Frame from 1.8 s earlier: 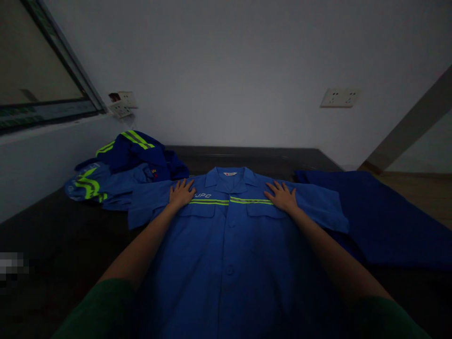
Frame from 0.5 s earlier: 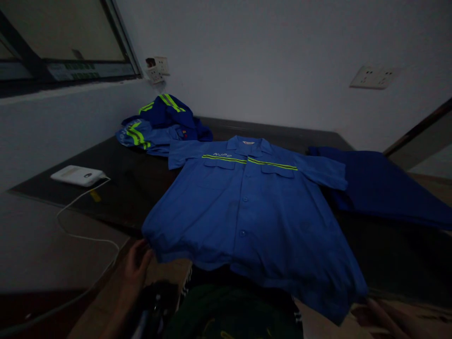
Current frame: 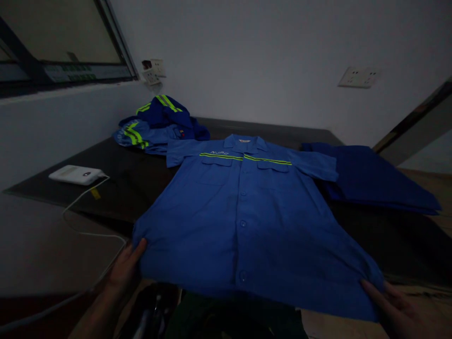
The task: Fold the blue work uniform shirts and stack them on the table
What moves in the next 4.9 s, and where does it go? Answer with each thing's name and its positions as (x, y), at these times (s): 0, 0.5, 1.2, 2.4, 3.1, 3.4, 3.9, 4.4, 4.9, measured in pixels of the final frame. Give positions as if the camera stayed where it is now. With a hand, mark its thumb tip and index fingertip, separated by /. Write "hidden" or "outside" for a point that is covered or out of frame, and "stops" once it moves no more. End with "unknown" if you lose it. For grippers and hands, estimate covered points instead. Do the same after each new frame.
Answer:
light blue short-sleeved work shirt: (244, 205) (246, 201) (245, 199) (251, 200) (255, 200) (256, 203) (263, 204) stops
right hand: (353, 281)/(349, 279) (356, 281)/(349, 277) (178, 165)/(177, 155) unknown

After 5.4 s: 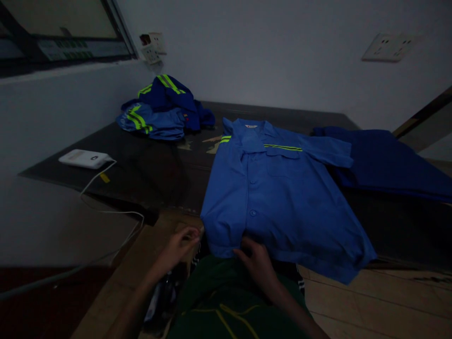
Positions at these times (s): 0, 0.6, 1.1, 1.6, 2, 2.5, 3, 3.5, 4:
light blue short-sleeved work shirt: (268, 190) (270, 189) (266, 190) (268, 187) (268, 189) (266, 183) (266, 165) (264, 163) (264, 170)
left hand: (201, 238)/(200, 236) (216, 234)/(215, 224) (220, 238)/(215, 229) (211, 245)/(197, 230) (231, 229)/(242, 214) (234, 181)/(243, 171) (226, 124)/(230, 123) (233, 124)/(236, 127) (227, 121)/(228, 118)
right hand: (233, 248)/(232, 247) (250, 172)/(252, 176) (240, 144)/(241, 135) (249, 150)/(251, 142) (244, 166)/(241, 158) (263, 144)/(261, 143) (264, 140)/(265, 136) (268, 137)/(261, 130) (271, 141)/(270, 136)

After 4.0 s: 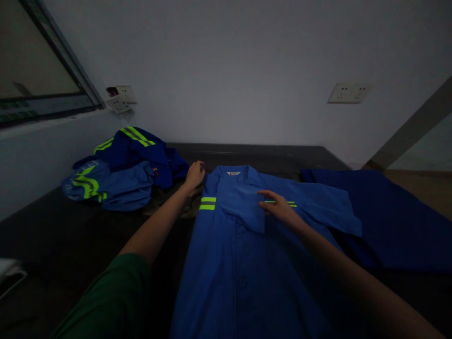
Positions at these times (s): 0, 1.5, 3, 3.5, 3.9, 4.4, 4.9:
left hand: (205, 172)/(206, 167) (214, 175)/(213, 174) (221, 201)/(227, 199) (225, 217)/(225, 214) (227, 215)/(227, 216) (222, 202)/(228, 195) (224, 199)/(222, 186)
right hand: (258, 204)/(256, 194) (186, 284)/(183, 250) (229, 215)/(225, 212) (231, 220)/(230, 215) (234, 235)/(230, 224) (226, 218)/(226, 212) (227, 219)/(225, 215)

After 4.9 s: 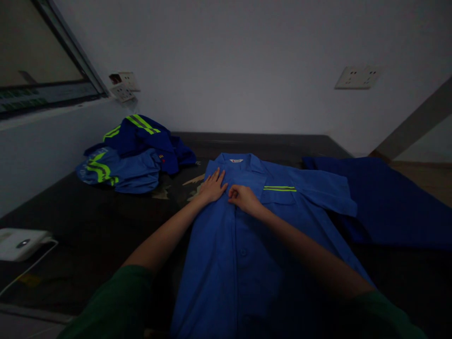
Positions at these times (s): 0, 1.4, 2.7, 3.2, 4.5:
light blue short-sleeved work shirt: (256, 234) (256, 234) (256, 234) (258, 240) (244, 248)
left hand: (227, 184)/(225, 172) (229, 176)/(223, 166) (262, 169)/(262, 159) (343, 205)/(357, 195) unknown
right hand: (230, 201)/(228, 198) (225, 215)/(223, 199) (353, 328)/(333, 310) outside outside

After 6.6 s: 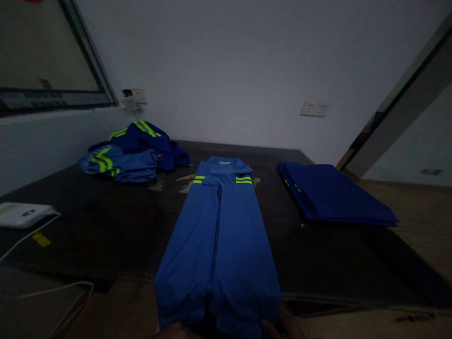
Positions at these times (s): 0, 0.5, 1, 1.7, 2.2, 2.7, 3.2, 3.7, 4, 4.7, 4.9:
light blue short-sleeved work shirt: (220, 224) (222, 208) (221, 202) (222, 199) (222, 201) (223, 201) (220, 207) (221, 213) stops
left hand: outside (217, 169)/(216, 168) (219, 165)/(217, 167) (219, 168)/(217, 161) (213, 177)/(216, 171) (271, 235)/(275, 221) (211, 191)/(218, 180) (214, 195)/(224, 192) (215, 197)/(226, 197) (242, 267)/(254, 242) (244, 276)/(257, 249)
right hand: (260, 320)/(259, 304) (279, 221)/(277, 230) (254, 171)/(248, 167) (243, 163)/(243, 165) (248, 158)/(249, 157) (243, 168)/(243, 167) (231, 180)/(224, 180) (230, 187)/(226, 189) (227, 190)/(222, 188) (220, 189)/(216, 182) (218, 190)/(215, 182)

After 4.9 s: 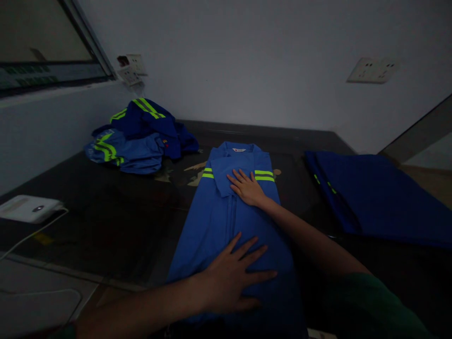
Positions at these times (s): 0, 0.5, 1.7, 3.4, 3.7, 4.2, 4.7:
light blue short-sleeved work shirt: (234, 217) (234, 217) (235, 240) (251, 217) (245, 224) (246, 226) (246, 229)
left hand: (261, 309)/(278, 275) (237, 282)/(250, 258) outside/(159, 308) (214, 148)/(219, 150) (216, 167)/(215, 170) (218, 168)/(217, 167) (219, 224)/(228, 207)
right hand: (231, 187)/(227, 176) (247, 184)/(240, 175) outside/(302, 336) (294, 157)/(285, 156) (275, 176)/(274, 176) (281, 182)/(277, 174) (281, 194)/(277, 182)

